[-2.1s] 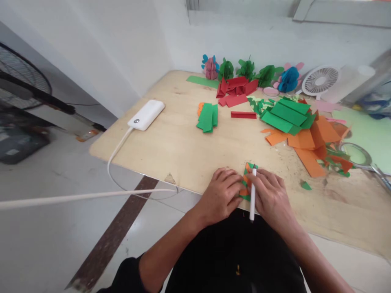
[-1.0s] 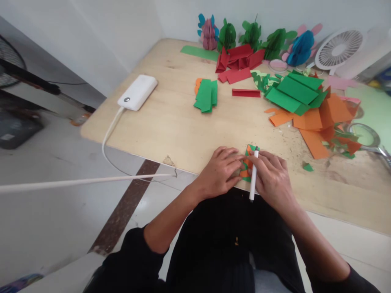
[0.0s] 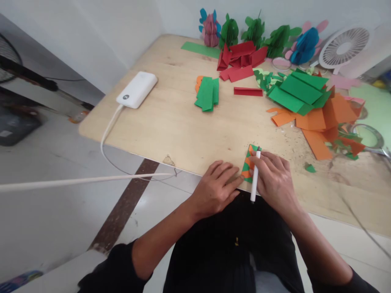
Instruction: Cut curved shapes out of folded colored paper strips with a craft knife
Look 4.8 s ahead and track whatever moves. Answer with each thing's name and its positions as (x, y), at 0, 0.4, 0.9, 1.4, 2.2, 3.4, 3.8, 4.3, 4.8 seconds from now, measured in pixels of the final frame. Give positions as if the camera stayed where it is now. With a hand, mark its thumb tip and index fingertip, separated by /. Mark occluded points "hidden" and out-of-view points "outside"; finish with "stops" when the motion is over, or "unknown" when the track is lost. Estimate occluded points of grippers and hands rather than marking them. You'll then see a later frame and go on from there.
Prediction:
left hand: (239, 191)/(244, 180) (239, 189)/(245, 176) (244, 178)/(249, 166) (245, 177)/(251, 167) (243, 177)/(250, 166) (243, 177)/(249, 167) (244, 178)/(251, 167) (235, 170)/(248, 161) (242, 172)/(248, 163)

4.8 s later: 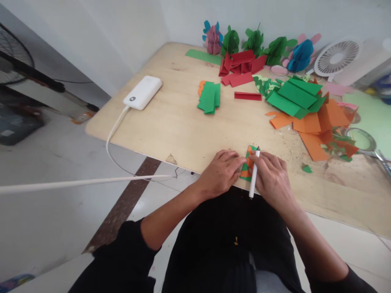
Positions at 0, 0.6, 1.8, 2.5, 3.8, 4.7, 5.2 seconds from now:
white pen-like craft tool: (255, 173) (255, 173) (253, 175) (281, 166) (280, 153) (278, 156) (281, 162)
right hand: (254, 169)/(248, 159) (254, 168)/(248, 158) (255, 168)/(247, 159) (263, 155)/(257, 149) (257, 145)/(254, 147) (257, 149)/(253, 149) (258, 155)/(256, 153)

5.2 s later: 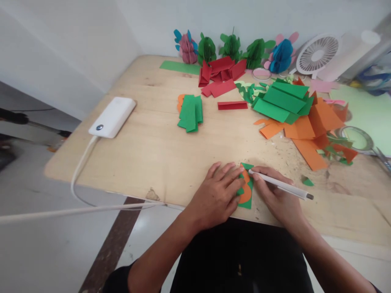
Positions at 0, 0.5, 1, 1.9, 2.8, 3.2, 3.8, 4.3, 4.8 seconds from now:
white pen-like craft tool: (280, 184) (285, 192) (287, 199) (288, 205) (288, 202) (290, 209) (293, 216) (294, 221) (297, 231)
right hand: (254, 176)/(250, 174) (257, 182)/(254, 179) (259, 186)/(255, 183) (260, 191)/(256, 188) (257, 192)/(254, 189) (260, 196)/(256, 194) (263, 200)/(258, 198) (263, 203)/(260, 202) (264, 208)/(258, 204)

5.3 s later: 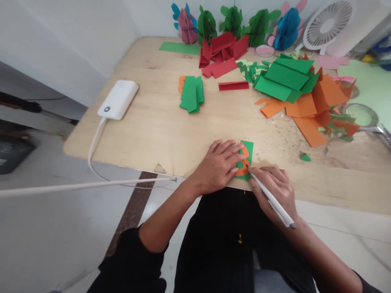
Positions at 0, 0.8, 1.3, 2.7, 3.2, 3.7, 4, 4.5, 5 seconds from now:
white pen-like craft tool: (272, 199) (275, 196) (275, 192) (276, 193) (281, 193) (285, 192) (286, 192) (288, 190) (289, 189)
right hand: (253, 179)/(247, 171) (255, 179)/(248, 171) (247, 181)/(242, 181) (249, 181)/(243, 181) (252, 181)/(248, 181) (255, 179)/(251, 179) (256, 178)/(252, 178) (258, 177)/(255, 178) (260, 175)/(256, 177)

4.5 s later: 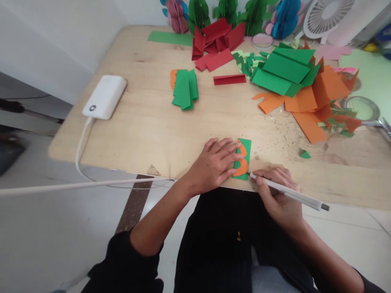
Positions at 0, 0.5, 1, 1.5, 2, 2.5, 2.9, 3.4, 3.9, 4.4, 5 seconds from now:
white pen-like craft tool: (288, 191) (289, 190) (289, 189) (288, 188) (286, 188) (274, 188) (271, 193) (264, 189) (265, 191) (270, 184) (269, 163)
right hand: (257, 177)/(253, 179) (259, 176)/(255, 177) (260, 174)/(256, 175) (259, 172)/(255, 173) (259, 171)/(254, 171) (250, 174)/(244, 167) (249, 174)/(244, 167) (247, 171)/(240, 162) (247, 170)/(239, 162) (247, 168)/(240, 159) (245, 153)/(239, 149)

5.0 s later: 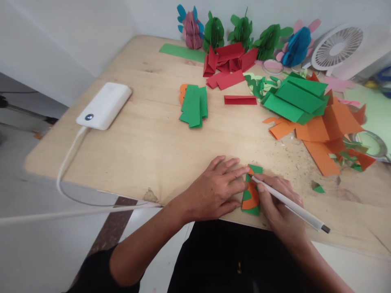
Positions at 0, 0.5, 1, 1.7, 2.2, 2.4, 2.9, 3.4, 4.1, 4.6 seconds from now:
white pen-like craft tool: (289, 203) (285, 202) (287, 206) (291, 213) (293, 216) (292, 215) (300, 209) (293, 200) stops
right hand: (260, 186)/(253, 180) (258, 184)/(251, 180) (258, 186)/(252, 182) (261, 192)/(256, 188) (262, 195)/(257, 191) (262, 195)/(257, 190) (266, 192)/(258, 188) (260, 188)/(253, 186) stops

